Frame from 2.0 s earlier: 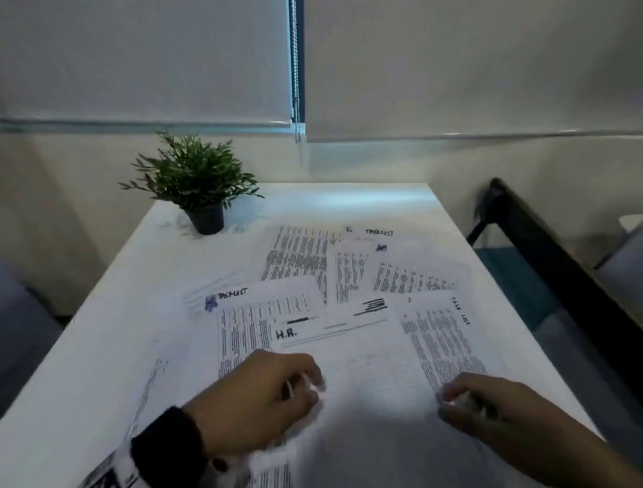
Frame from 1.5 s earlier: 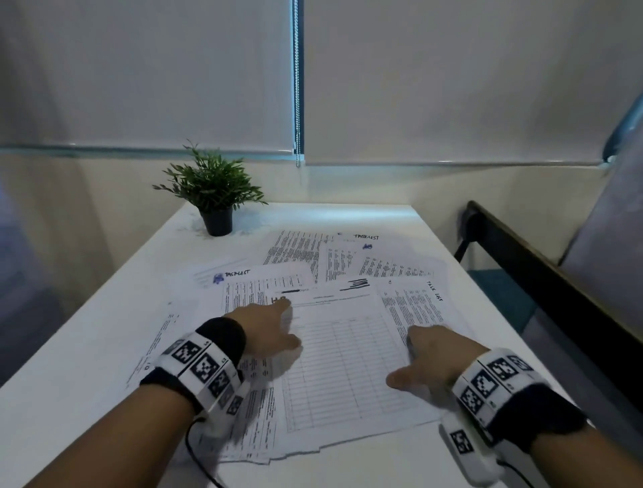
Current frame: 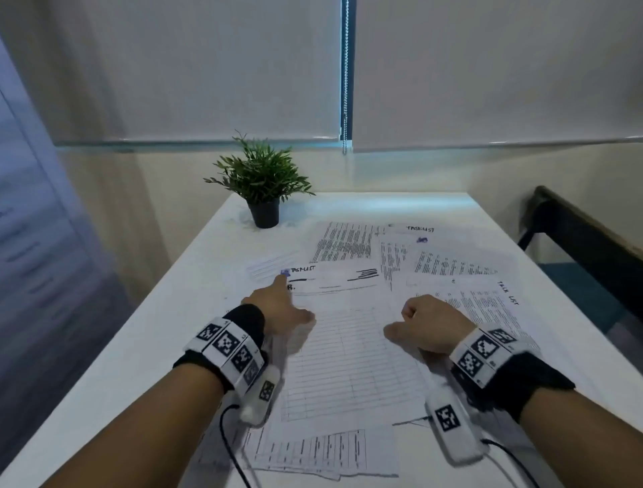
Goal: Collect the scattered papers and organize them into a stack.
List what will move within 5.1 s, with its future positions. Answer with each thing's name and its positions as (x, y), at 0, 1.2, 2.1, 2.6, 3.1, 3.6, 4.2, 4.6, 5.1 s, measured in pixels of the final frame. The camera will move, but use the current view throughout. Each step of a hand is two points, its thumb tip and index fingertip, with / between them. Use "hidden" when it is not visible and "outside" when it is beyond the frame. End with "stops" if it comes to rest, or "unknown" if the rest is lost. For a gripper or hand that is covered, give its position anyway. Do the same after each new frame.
H.R. form sheet: (342, 352) (274, 329) hidden hidden hidden hidden hidden hidden hidden
printed task list sheets: (482, 314) (471, 353) (424, 286) (306, 353) (322, 379) (322, 379) (322, 379) (322, 379) hidden
printed sheets marked 10: (452, 266) (452, 266) (452, 266) (452, 266) (452, 266) (461, 301) (428, 244) (340, 287) (307, 355)
left hand: (312, 313)/(286, 275) (418, 310)/(400, 309) (386, 278)/(403, 261) (241, 325)/(224, 276) (391, 268)/(380, 260) (442, 285)/(405, 231) (394, 237)/(399, 218) (295, 296)/(282, 252) (276, 305)/(272, 275)
right hand: (392, 331)/(410, 328) (512, 351)/(543, 338) (490, 296)/(515, 279) (366, 337)/(363, 309) (485, 301)/(515, 301) (500, 311)/(504, 287) (491, 258)/(520, 248) (400, 276)/(406, 272) (401, 309)/(423, 326)

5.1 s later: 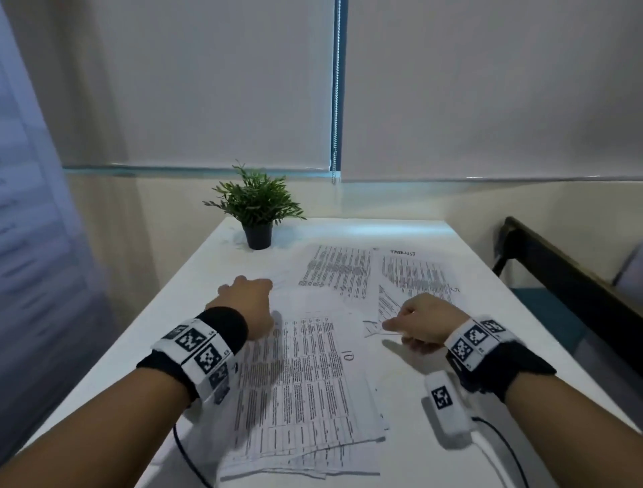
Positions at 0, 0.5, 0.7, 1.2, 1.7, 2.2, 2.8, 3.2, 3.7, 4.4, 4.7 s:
printed table sheet: (337, 272) (337, 272) (337, 272) (341, 277) (333, 223) (325, 223) (312, 324) (305, 377) stops
printed table sheet: (417, 274) (417, 274) (417, 274) (421, 279) (479, 233) (397, 267) hidden hidden hidden hidden hidden
pair of task list sheets: (390, 307) (390, 307) (390, 307) (390, 307) (390, 307) (390, 307) (390, 307) (390, 307) (394, 292) (404, 310) (407, 299)
left hand: (270, 317)/(267, 290) (324, 257)/(313, 262) (336, 270)/(311, 262) (333, 278)/(305, 251) (326, 220)/(306, 180) (305, 202)/(254, 182) (253, 323)/(230, 281) (250, 322)/(235, 281) (367, 278)/(355, 288) (396, 290)/(376, 268) (404, 279)/(381, 254)
right hand: (384, 322)/(404, 338) (441, 282)/(471, 292) (431, 283)/(457, 284) (449, 287)/(458, 290) (489, 231)/(493, 229) (407, 207)/(404, 202) (347, 257)/(343, 274) (364, 337)/(378, 340) (423, 284)/(452, 293) (427, 291)/(444, 290) (432, 273)/(434, 272)

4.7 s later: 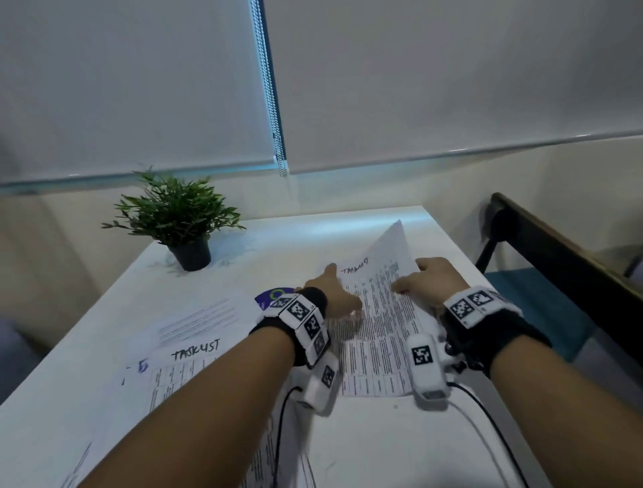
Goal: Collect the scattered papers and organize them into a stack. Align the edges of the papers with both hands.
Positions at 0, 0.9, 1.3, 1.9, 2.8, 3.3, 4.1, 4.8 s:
pair of task list sheets: (374, 317) (234, 449) (241, 443) (241, 443) (241, 443) hidden hidden hidden
typed text sheet: (196, 324) (196, 324) (196, 324) (213, 316) (184, 222) (190, 484) hidden hidden
stack of printed papers: hidden hidden hidden hidden hidden hidden (234, 479) (277, 470)
left hand: (361, 302)/(334, 266) (118, 468)/outside (140, 362)/(133, 346) (185, 322)/(164, 321) (25, 219)/outside outside/(76, 472) (163, 447)/(134, 427) (221, 419)/(178, 380)
right hand: (397, 290)/(400, 288) (269, 417)/(294, 423) (248, 340)/(281, 341) (244, 303)/(271, 307) (231, 239)/(237, 221) (250, 444)/(272, 405) (286, 452)/(322, 428) (354, 420)/(356, 415)

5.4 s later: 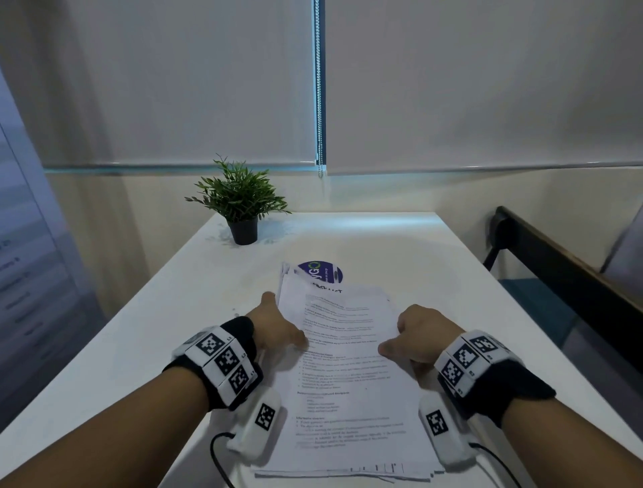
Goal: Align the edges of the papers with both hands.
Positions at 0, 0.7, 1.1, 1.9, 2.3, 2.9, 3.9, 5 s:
stack of printed papers: (347, 377) (346, 305) (349, 277) (358, 256) (350, 277) (347, 290) (346, 276) (336, 300)
left hand: (314, 342)/(281, 308) (298, 284)/(291, 246) (291, 281)/(290, 241) (301, 237)/(297, 217) (298, 238)/(286, 215) (291, 233)/(276, 201) (281, 239)/(288, 218) (247, 224)/(261, 240)
right hand: (380, 346)/(399, 340) (402, 275)/(398, 262) (398, 272)/(407, 252) (398, 258)/(405, 241) (386, 267)/(392, 252) (387, 275)/(391, 247) (401, 258)/(424, 219) (427, 231)/(409, 248)

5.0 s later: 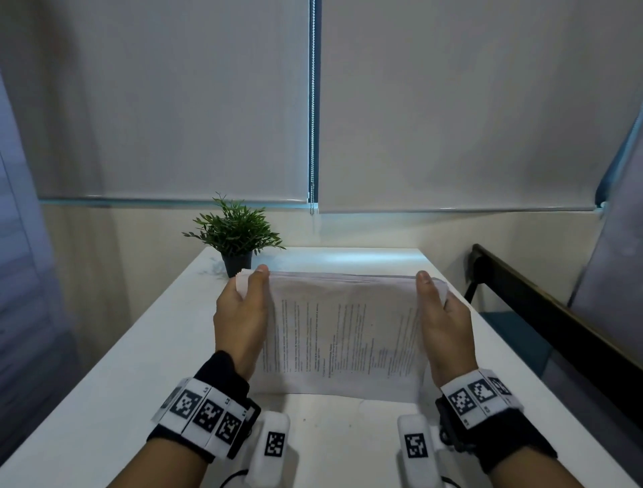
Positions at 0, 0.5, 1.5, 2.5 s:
stack of printed papers: (342, 335) (341, 331) (347, 288) (321, 367)
left hand: (259, 264)/(269, 278) (274, 318)/(267, 294) (295, 270)/(291, 250) (274, 375)/(268, 382)
right hand: (423, 272)/(406, 286) (405, 317)/(400, 292) (380, 272)/(381, 261) (365, 361)/(373, 354)

